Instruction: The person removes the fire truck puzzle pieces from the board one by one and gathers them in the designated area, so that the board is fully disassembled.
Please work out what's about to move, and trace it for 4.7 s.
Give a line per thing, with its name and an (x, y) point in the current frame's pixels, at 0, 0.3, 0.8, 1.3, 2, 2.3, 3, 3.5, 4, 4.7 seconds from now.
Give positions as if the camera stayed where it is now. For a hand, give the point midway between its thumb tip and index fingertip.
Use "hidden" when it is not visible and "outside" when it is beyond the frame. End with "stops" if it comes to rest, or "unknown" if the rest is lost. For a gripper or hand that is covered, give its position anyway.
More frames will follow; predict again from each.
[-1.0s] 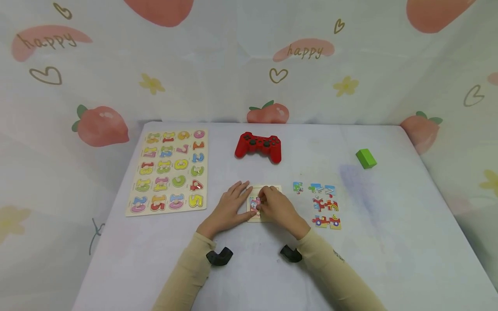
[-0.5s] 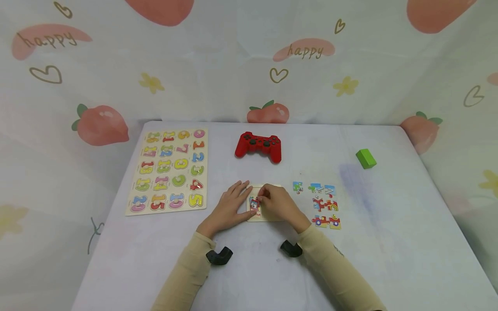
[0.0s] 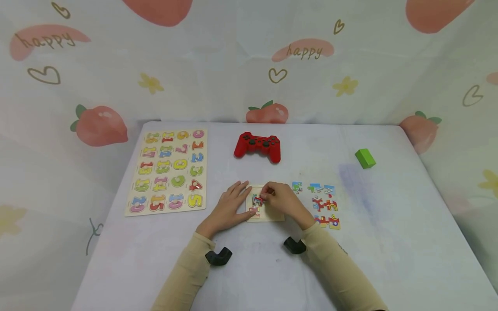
white and red fire truck puzzle piece: (258, 200) (272, 198) (292, 198) (299, 200) (299, 200) (300, 200) (300, 200) (300, 200) (300, 200) hidden
red and yellow corner puzzle piece: (254, 211) (254, 211) (254, 211) (254, 211) (254, 211) (254, 211) (254, 211) (254, 211) (255, 211) (275, 207)
right hand: (259, 198) (273, 195) (295, 195) (301, 197) (302, 198) (301, 198) (263, 209) (255, 213) (254, 211) (276, 207)

